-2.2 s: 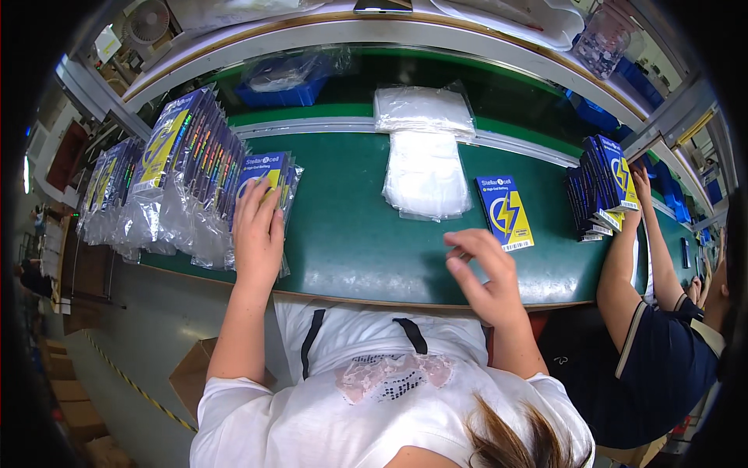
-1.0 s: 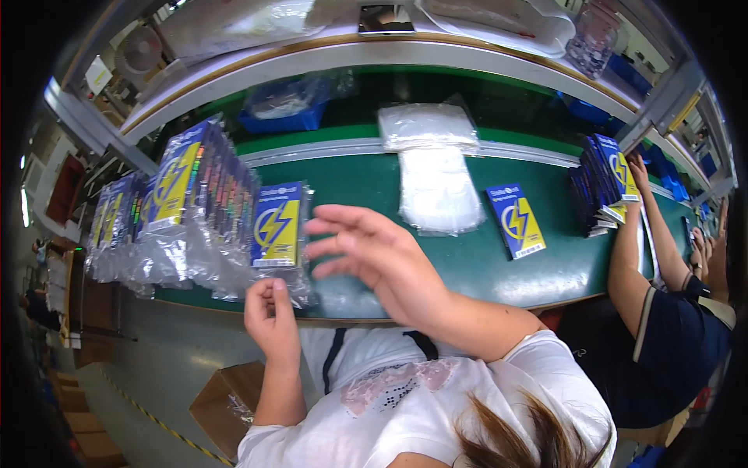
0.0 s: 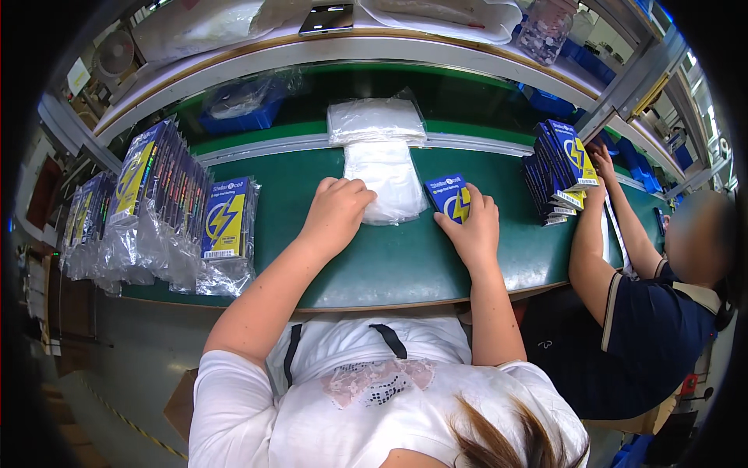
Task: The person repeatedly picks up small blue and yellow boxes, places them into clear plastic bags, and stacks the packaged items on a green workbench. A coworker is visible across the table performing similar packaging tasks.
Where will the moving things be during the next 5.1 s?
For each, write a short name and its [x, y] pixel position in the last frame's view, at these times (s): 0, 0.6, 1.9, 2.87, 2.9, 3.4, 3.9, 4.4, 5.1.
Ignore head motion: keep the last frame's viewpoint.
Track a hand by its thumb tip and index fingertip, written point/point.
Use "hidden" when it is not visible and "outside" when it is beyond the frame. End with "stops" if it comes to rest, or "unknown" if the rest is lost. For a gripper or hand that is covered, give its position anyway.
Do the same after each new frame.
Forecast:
blue and yellow box: [453, 205] [407, 288] [370, 226] [231, 209] [232, 208] [225, 220] stops
stack of blue and yellow boxes: [559, 173] [559, 173] [559, 173] [554, 176] [554, 176] [547, 176] [478, 196] [473, 192] [501, 198]
blue and yellow box: [573, 153] [573, 153] [573, 153] [567, 158] [568, 158] [560, 158] [491, 166] [481, 161] [519, 170]
clear plastic bag: [383, 181] [384, 184] [363, 212] [232, 223] [234, 222] [227, 234] stops
left hand: [360, 208]/[371, 198] [368, 216]/[369, 209] [360, 240]/[367, 225] [247, 233]/[219, 198] [251, 228]/[223, 193] [456, 223]/[440, 184] [497, 146]/[492, 157] [480, 107]/[484, 140] [502, 128]/[504, 166]
right hand: [437, 217]/[473, 184] [419, 267]/[397, 242] [389, 278]/[405, 218] [533, 214]/[580, 208] [533, 214]/[580, 206] [525, 219]/[570, 204] [476, 252]/[504, 215] [533, 131]/[490, 148] [544, 141]/[502, 144]

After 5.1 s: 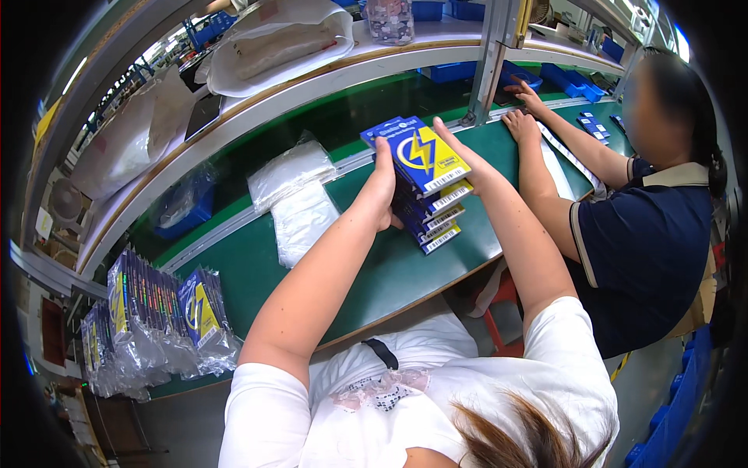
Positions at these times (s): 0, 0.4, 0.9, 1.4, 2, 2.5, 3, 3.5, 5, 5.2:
blue and yellow box: [423, 157] [431, 158] [431, 158] [380, 232] [372, 270] [367, 282] [339, 270] [341, 254] [189, 305] [190, 303]
clear plastic bag: [304, 222] [304, 222] [304, 222] [304, 222] [299, 228] [302, 227] [294, 222] [297, 227] [197, 317] [197, 315]
left hand: [379, 131]/[411, 159] [345, 224]/[337, 203] [304, 259]/[308, 249] [305, 263]/[308, 248] [302, 255]/[302, 236] [298, 252]/[297, 236] [297, 251]/[294, 239] [305, 259]/[305, 247] [219, 327]/[198, 307] [215, 328]/[193, 306]
right hand: [434, 116]/[402, 139] [444, 101]/[456, 107] [390, 178]/[398, 125] [359, 257]/[369, 210] [359, 259]/[347, 244] [354, 270]/[332, 258] [330, 256]/[314, 244] [342, 243]/[344, 240] [338, 328]/[320, 308] [353, 295]/[338, 278]

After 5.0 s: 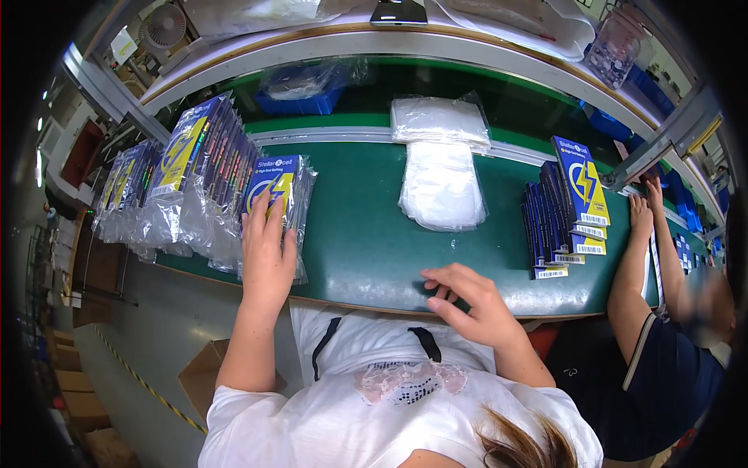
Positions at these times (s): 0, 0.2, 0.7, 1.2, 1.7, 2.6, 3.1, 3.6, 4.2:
blue and yellow box: [582, 181] [582, 181] [576, 177] [524, 232] [443, 252] [438, 222] [506, 291] [284, 181] [264, 190]
clear plastic bag: [441, 186] [441, 186] [441, 186] [450, 183] [444, 179] [443, 189] [506, 294] [285, 184] [267, 208]
left hand: [290, 230]/[279, 198] [287, 230]/[275, 194] [424, 216]/[436, 205] [427, 206]/[434, 193] [420, 207]/[421, 201] [424, 209]/[430, 193] [442, 256]/[462, 252] [293, 209]/[285, 169] [396, 237]/[407, 219]
right hand: [434, 304]/[428, 275] [474, 284]/[471, 259] [563, 196]/[599, 174] [544, 233]/[514, 209] [458, 240]/[444, 209] [444, 238]/[451, 222] [504, 288]/[510, 270] [408, 316]/[399, 286] [576, 200]/[607, 182]

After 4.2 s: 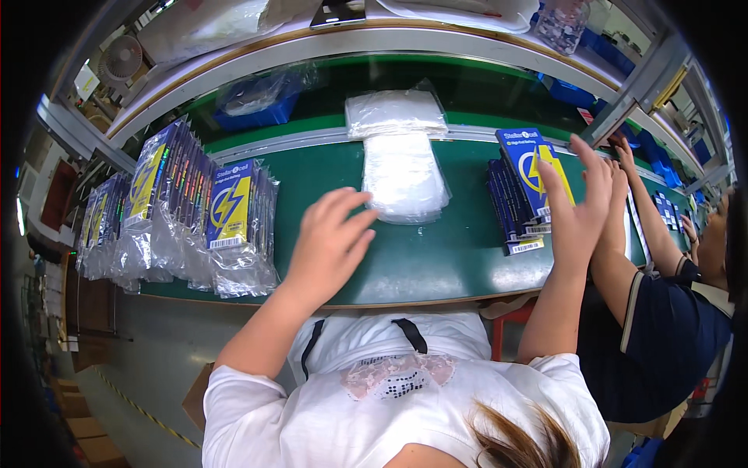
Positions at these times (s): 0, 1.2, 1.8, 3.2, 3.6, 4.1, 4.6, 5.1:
blue and yellow box: [535, 172] [417, 246] [415, 236] [231, 195] [230, 204] stops
blue and yellow box: hidden [472, 228] [472, 228] [451, 247] [470, 257] [421, 284] [427, 260] [389, 247]
clear plastic bag: [403, 178] [406, 172] [409, 190] [234, 213] [234, 221] stops
clear plastic bag: hidden hidden hidden [405, 177] [407, 177] [407, 180] [409, 188] [379, 229]
left hand: [363, 232]/[370, 213] [379, 210]/[385, 201] [393, 224]/[392, 212] [243, 220]/[234, 195] [384, 226]/[392, 215] [392, 224]/[395, 217] [390, 242]/[394, 234] [373, 242]/[375, 219]
right hand: [540, 170]/[570, 148] [431, 230]/[412, 210] [438, 229]/[436, 231] [447, 276]/[464, 215] [463, 252]/[460, 238] [431, 264]/[409, 237] [435, 245]/[436, 240] [403, 274]/[404, 246]

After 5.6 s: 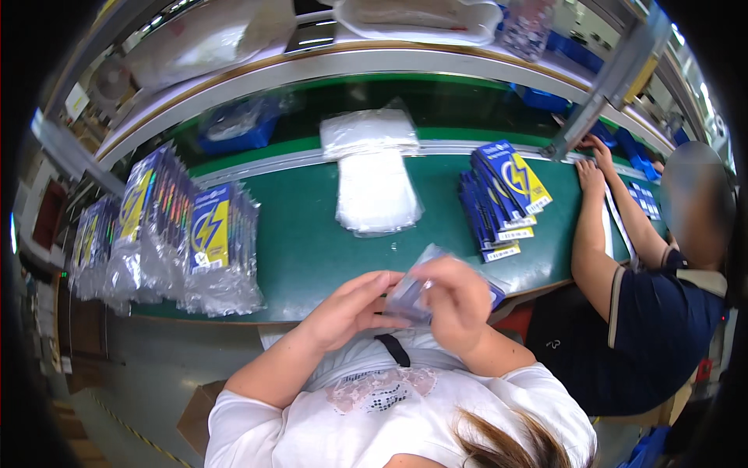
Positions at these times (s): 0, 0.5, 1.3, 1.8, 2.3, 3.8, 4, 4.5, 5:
blue and yellow box: [432, 290] [214, 208] [208, 222] [208, 222] [208, 222] [208, 222] [208, 222] hidden hidden
blue and yellow box: [515, 177] [515, 177] [503, 175] [505, 173] [385, 267] [381, 195] [401, 279] [210, 194] [203, 219]
clear plastic bag: [423, 287] [217, 199] [213, 238] [213, 238] [213, 238] [213, 238] [213, 238] hidden hidden
clear plastic bag: [376, 193] [376, 193] [376, 193] [379, 194] [381, 190] [379, 201] [400, 280] [212, 191] [207, 237]
left hand: [386, 279]/[412, 277] [230, 234]/[213, 191] [358, 235]/[365, 215] [360, 220]/[369, 206] [358, 221]/[364, 212] [369, 263]/[385, 250] [367, 263]/[398, 260] [222, 230]/[206, 192] [333, 250]/[333, 213]
right hand: [423, 292]/[414, 275] [388, 324]/[367, 293] [496, 202]/[515, 151] [482, 198]/[528, 154] [394, 243]/[376, 226] [397, 254]/[408, 195] [419, 268]/[407, 259] [365, 322]/[344, 277] [484, 188]/[508, 161]

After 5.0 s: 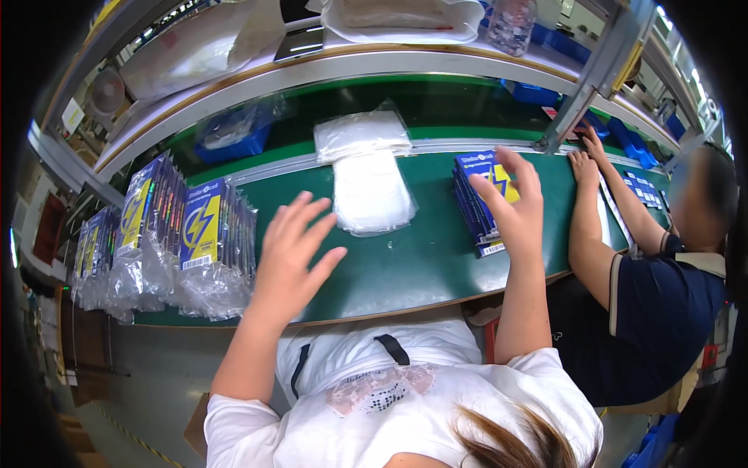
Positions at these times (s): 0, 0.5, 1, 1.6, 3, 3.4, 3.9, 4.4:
blue and yellow box: [491, 184] [474, 210] [383, 258] [394, 247] [235, 189] [200, 211] [197, 219] [197, 219]
blue and yellow box: hidden [495, 195] [495, 195] [495, 195] [495, 195] [495, 195] [486, 189] [439, 238]
clear plastic bag: [372, 194] [375, 193] [373, 189] [376, 205] [238, 187] [204, 229] [202, 237] [202, 237]
left hand: [330, 250]/[328, 214] [357, 220]/[363, 209] [355, 225]/[358, 217] [357, 238]/[364, 222] [238, 243]/[225, 179] [215, 240]/[202, 202] [357, 230]/[367, 218] [361, 223]/[364, 212]
right hand: [475, 182]/[497, 154] [481, 196]/[467, 177] [391, 239]/[374, 223] [402, 234]/[403, 229] [361, 338]/[330, 303] [410, 280]/[397, 255] [469, 202]/[496, 167] [448, 211]/[422, 215]

